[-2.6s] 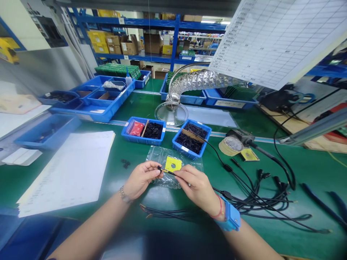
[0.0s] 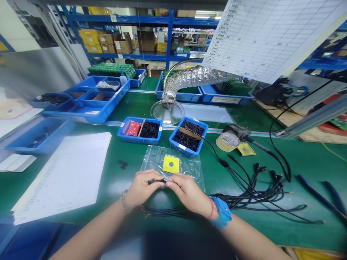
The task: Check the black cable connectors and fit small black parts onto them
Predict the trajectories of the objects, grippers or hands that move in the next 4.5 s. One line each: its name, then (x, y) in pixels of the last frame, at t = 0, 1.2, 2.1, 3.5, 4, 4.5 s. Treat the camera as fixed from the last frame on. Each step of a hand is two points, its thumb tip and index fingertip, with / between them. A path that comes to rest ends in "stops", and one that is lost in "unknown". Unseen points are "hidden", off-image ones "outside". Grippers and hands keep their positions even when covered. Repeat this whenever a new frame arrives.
black cable with connectors: (218, 196) (220, 161) hidden hidden hidden hidden
black cable with connectors: (176, 209) (176, 209) (178, 166) (170, 167) (173, 172) (167, 172)
small black plastic part: (123, 167) hidden (112, 163) (148, 165) (151, 168) (152, 168)
left hand: (165, 184)/(166, 182) (135, 166)/(137, 158) (124, 161)/(125, 158) (151, 169)/(152, 162) (153, 172)/(154, 164) (154, 172)/(154, 165)
right hand: (168, 182)/(169, 189) (206, 139)/(201, 134) (172, 171)/(169, 171) (171, 170)/(170, 170) (170, 171)/(169, 173) (171, 176)/(168, 175)

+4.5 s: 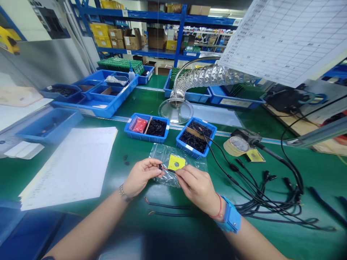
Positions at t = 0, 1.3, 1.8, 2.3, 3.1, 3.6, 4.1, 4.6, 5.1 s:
black cable with connectors: (175, 172) (176, 176) (179, 174) (182, 178) (172, 176) (168, 180) (168, 181) (246, 207) (216, 177)
small black plastic part: (160, 167) (163, 176) (162, 174) (162, 172) (166, 175) hidden hidden hidden hidden
left hand: (161, 171)/(162, 164) (162, 181)/(166, 174) (163, 180)/(164, 172) (163, 177)/(164, 169) (166, 179)/(167, 175) (170, 183)/(173, 179) (170, 183)/(174, 180) (146, 173)/(149, 157) (128, 165)/(128, 164)
right hand: (179, 177)/(175, 176) (182, 179)/(177, 177) (181, 177)/(177, 175) (180, 178)/(177, 178) (173, 179)/(170, 179) (171, 178)/(172, 187) (172, 182)/(176, 191) (226, 174)/(219, 168) (210, 133)/(212, 130)

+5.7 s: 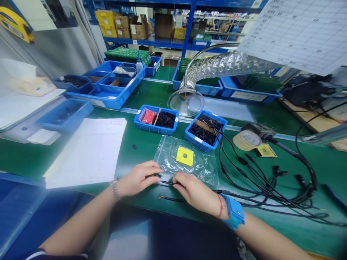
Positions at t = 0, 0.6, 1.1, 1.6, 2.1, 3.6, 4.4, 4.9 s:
black cable with connectors: (220, 192) (187, 156) (185, 156) (186, 153) (189, 160) (180, 167) (178, 168) (225, 165)
small black plastic part: hidden hidden (160, 149) (163, 149) (169, 154) (177, 167) hidden hidden
left hand: (157, 175)/(163, 171) (164, 151)/(164, 155) (162, 152)/(163, 147) (163, 153)/(164, 145) (170, 158)/(169, 152) (176, 170)/(179, 167) (178, 171)/(181, 168) (137, 146)/(140, 142)
right hand: (177, 184)/(175, 187) (190, 158)/(182, 157) (187, 156)/(182, 156) (186, 154)/(182, 154) (187, 160)/(182, 160) (182, 164)/(183, 173) (179, 167)/(183, 177) (223, 124)/(221, 118)

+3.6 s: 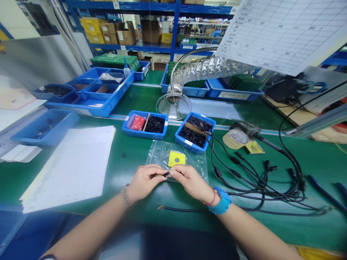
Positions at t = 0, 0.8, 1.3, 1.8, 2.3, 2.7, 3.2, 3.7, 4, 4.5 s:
black cable with connectors: (169, 174) (168, 175) (215, 166) hidden hidden hidden hidden hidden hidden hidden
black cable with connectors: (205, 210) (205, 210) (205, 210) (221, 208) (173, 178) (173, 174) (174, 161) (174, 161) (175, 165) (174, 169)
small black plastic part: (124, 155) (124, 155) (125, 154) (125, 152) (133, 153) (140, 154) (149, 156) (152, 157) (156, 159) (158, 163)
left hand: (165, 178)/(168, 174) (167, 178)/(170, 175) (126, 155)/(129, 150) (130, 153)/(131, 150) (165, 173)/(167, 186) (158, 170)/(165, 170) (151, 158)/(152, 154) (153, 160)/(153, 154) (155, 162)/(157, 155) (158, 167)/(160, 159)
right hand: (170, 171)/(172, 180) (168, 174)/(172, 184) (210, 126)/(207, 119) (173, 205)/(173, 209) (178, 178)/(173, 179) (179, 173)/(177, 175) (177, 161)/(172, 161) (176, 159)/(172, 160) (176, 165)/(172, 166) (175, 169)/(171, 170)

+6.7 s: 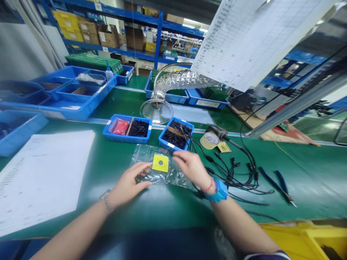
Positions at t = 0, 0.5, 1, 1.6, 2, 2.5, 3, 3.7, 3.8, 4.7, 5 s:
black cable with connectors: (209, 173) (199, 172) hidden hidden hidden hidden hidden hidden hidden hidden hidden
bundle of black cables: (230, 177) (230, 177) (228, 178) (254, 191) (286, 203) (260, 191) (233, 178) (188, 195) stops
blue tray of black parts: (176, 135) (176, 135) (176, 135) (180, 134) (187, 129) stops
clear plastic bag with yellow label: (161, 166) (161, 166) (161, 166) (161, 166) (161, 166) (161, 166) (161, 166) (161, 166) (161, 166) (151, 163) (156, 165)
left hand: (150, 182)/(154, 165) (146, 174)/(150, 161) (143, 171)/(145, 160) (176, 143)/(176, 145) (188, 138)/(189, 140) (290, 191)/(269, 151) (126, 206)/(139, 183) (134, 192)/(136, 180) (133, 178)/(134, 169) (143, 159)/(142, 157) (157, 160)/(156, 157)
right hand: (174, 157)/(171, 158) (189, 139)/(192, 138) (191, 140)/(193, 134) (269, 154)/(264, 153) (331, 182)/(323, 177) unknown

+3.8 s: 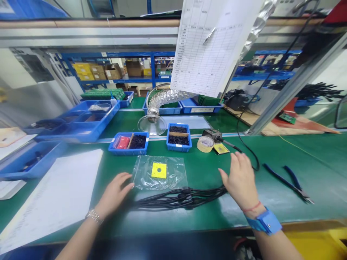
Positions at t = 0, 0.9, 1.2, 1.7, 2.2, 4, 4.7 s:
clear plastic bag with yellow label: (159, 173) (151, 172) (156, 173) (157, 174) (96, 147) (108, 145) (108, 145)
left hand: (132, 184)/(133, 177) (141, 166)/(140, 166) (152, 166)/(152, 164) (156, 170)/(154, 163) (91, 139)/(92, 139) (196, 189)/(196, 181) unknown
right hand: (220, 167)/(228, 154) (167, 169)/(164, 168) (170, 168)/(167, 166) (170, 168)/(168, 168) (169, 166)/(167, 168) (183, 187)/(182, 188) unknown

